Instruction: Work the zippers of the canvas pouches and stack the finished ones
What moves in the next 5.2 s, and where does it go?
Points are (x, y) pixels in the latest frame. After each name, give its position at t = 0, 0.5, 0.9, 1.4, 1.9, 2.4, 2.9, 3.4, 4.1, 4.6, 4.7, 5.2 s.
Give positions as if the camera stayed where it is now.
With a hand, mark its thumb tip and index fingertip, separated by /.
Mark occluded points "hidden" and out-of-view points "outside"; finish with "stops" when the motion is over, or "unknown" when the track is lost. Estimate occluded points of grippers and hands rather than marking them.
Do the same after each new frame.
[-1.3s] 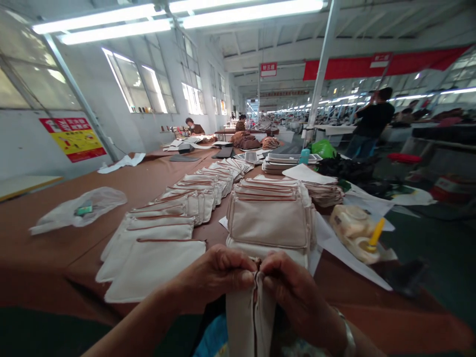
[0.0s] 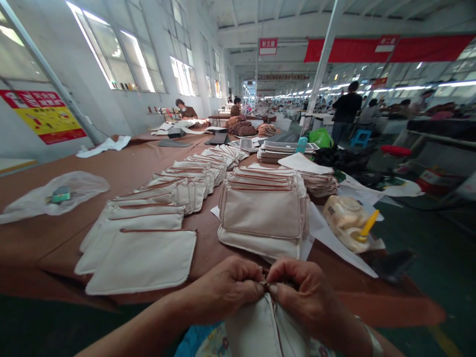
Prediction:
cream canvas pouch with brown zipper: (266, 325) (262, 327) (274, 336) (270, 334) (269, 334) (268, 324) (269, 329) (259, 335) outside outside (277, 351) (278, 352)
left hand: (268, 295)/(256, 302) (274, 302)/(266, 313) (278, 311)/(265, 321) (287, 349)/(271, 316) (277, 307)/(253, 314) (258, 301)/(243, 311) (262, 299)/(245, 311) (257, 307)/(242, 319) (283, 325)/(286, 330) (265, 319)/(266, 333) (251, 308)/(253, 322) (264, 323)/(272, 324)
right hand: (272, 290)/(270, 293) (287, 327)/(274, 321) (282, 306)/(292, 332) (282, 299)/(291, 314) (283, 301)/(292, 316) (294, 282)/(286, 300) (285, 299)/(298, 316) outside/(284, 309) (294, 344)/(296, 349) (292, 345)/outside (295, 344)/(305, 356) (286, 338)/(286, 344)

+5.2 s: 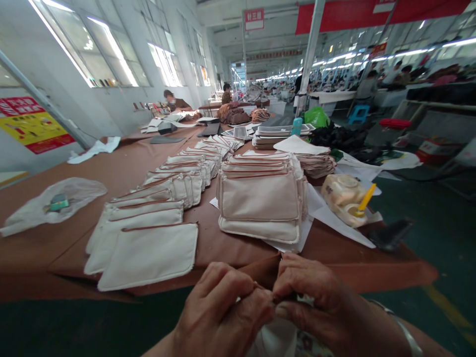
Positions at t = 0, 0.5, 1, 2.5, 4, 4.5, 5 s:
cream canvas pouch with brown zipper: (274, 325) (267, 311) (268, 305) (249, 307) (274, 305) (276, 311) (268, 312)
left hand: (259, 301)/(267, 301) (244, 269)/(247, 279) (240, 251)/(252, 256) (240, 292)/(242, 279) (257, 272)/(265, 276) (258, 277)/(266, 280) (265, 274)/(261, 275)
right hand: (282, 312)/(282, 317) (287, 303)/(292, 313) (293, 291)/(288, 294) (272, 275)/(281, 279) (273, 283)/(269, 275) (275, 288)/(274, 289) (275, 290)/(275, 284)

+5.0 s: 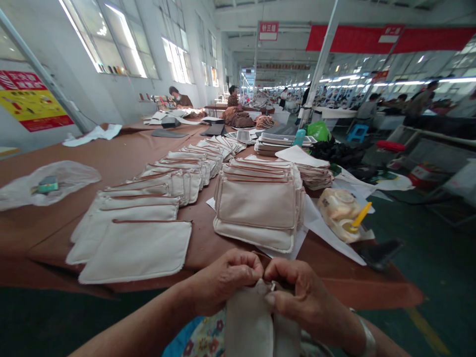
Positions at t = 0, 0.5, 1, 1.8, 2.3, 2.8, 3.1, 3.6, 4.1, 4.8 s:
cream canvas pouch with brown zipper: (262, 321) (261, 322) (259, 321) (261, 314) (261, 318) (262, 319) (260, 319) (258, 327) (263, 338) (267, 330)
left hand: (262, 281)/(257, 282) (264, 287)/(257, 288) (260, 282)/(256, 284) (264, 270)/(256, 288) (272, 296)/(261, 295) (265, 285)/(266, 293) (264, 283)/(268, 296) (268, 292)/(269, 308) (274, 307)/(270, 315) (267, 276)/(264, 308)
right hand: (269, 298)/(270, 293) (271, 282)/(269, 292) (272, 292)/(262, 295) (267, 269)/(269, 277) (275, 278)/(268, 269) (266, 286)/(271, 291) (270, 283)/(270, 290) (281, 316)/(265, 303) (290, 323)/(279, 310) (278, 307)/(287, 324)

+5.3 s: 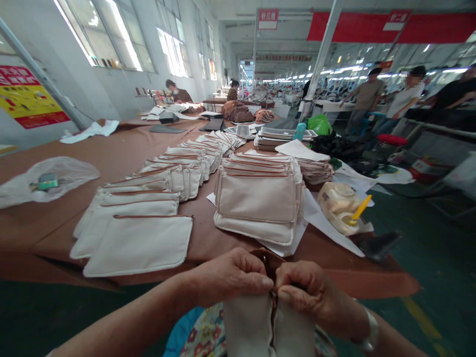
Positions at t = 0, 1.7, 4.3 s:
cream canvas pouch with brown zipper: (268, 317) hidden (263, 256)
right hand: (280, 293)/(288, 306) (320, 158)/(318, 159) (255, 248)/(243, 243)

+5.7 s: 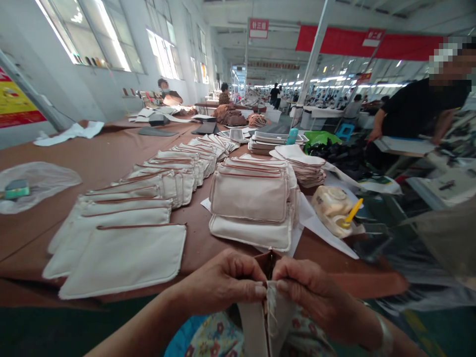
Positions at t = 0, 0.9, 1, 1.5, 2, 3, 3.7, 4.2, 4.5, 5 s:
cream canvas pouch with brown zipper: (266, 315) (275, 321) (276, 322) (274, 328) (280, 330) (280, 332) (247, 344) (247, 333) (257, 318) (267, 314)
left hand: (269, 294)/(267, 302) (263, 290)/(262, 303) (263, 290)/(264, 302) (282, 295)/(266, 310) (283, 312)/(272, 319) (289, 306)/(257, 314) (265, 319)/(247, 316) (269, 345)/(261, 307) (263, 291)/(258, 285) (263, 281)/(266, 289)
right hand: (278, 284)/(283, 301) (274, 287)/(277, 291) (275, 288)/(277, 291) (290, 305)/(281, 313) (287, 295)/(292, 324) (283, 299)/(292, 314) (283, 329)/(291, 333) (278, 299)/(264, 288) (268, 277)/(270, 278) (271, 265)/(275, 276)

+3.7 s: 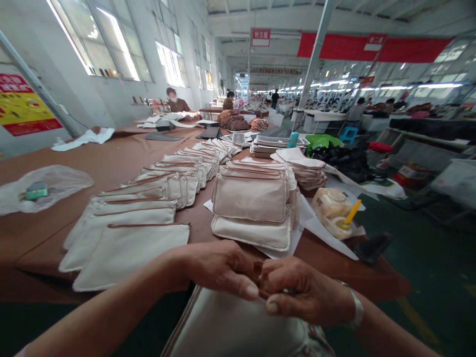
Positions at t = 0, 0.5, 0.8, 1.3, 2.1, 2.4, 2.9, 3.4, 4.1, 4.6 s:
cream canvas pouch with brown zipper: (242, 322) (242, 313) (252, 304) (262, 302) (263, 303) (262, 304) (263, 305) (264, 305) (260, 312) (262, 312)
left hand: (257, 301)/(243, 301) (259, 319)/(255, 293) (258, 279)/(254, 275) (259, 272)/(262, 280) (259, 275)/(262, 280) (256, 274)/(260, 285) (259, 284)/(259, 291) (248, 275)/(254, 271) (246, 273)/(247, 280) (255, 285)/(256, 283)
right hand: (273, 309)/(282, 316) (271, 285)/(259, 278) (263, 268)/(265, 270) (267, 259)/(271, 269) (268, 272)/(268, 273) (269, 272)/(269, 278) (267, 274)/(267, 279) (262, 275)/(264, 283) (258, 285)/(257, 295) (260, 279)/(263, 295)

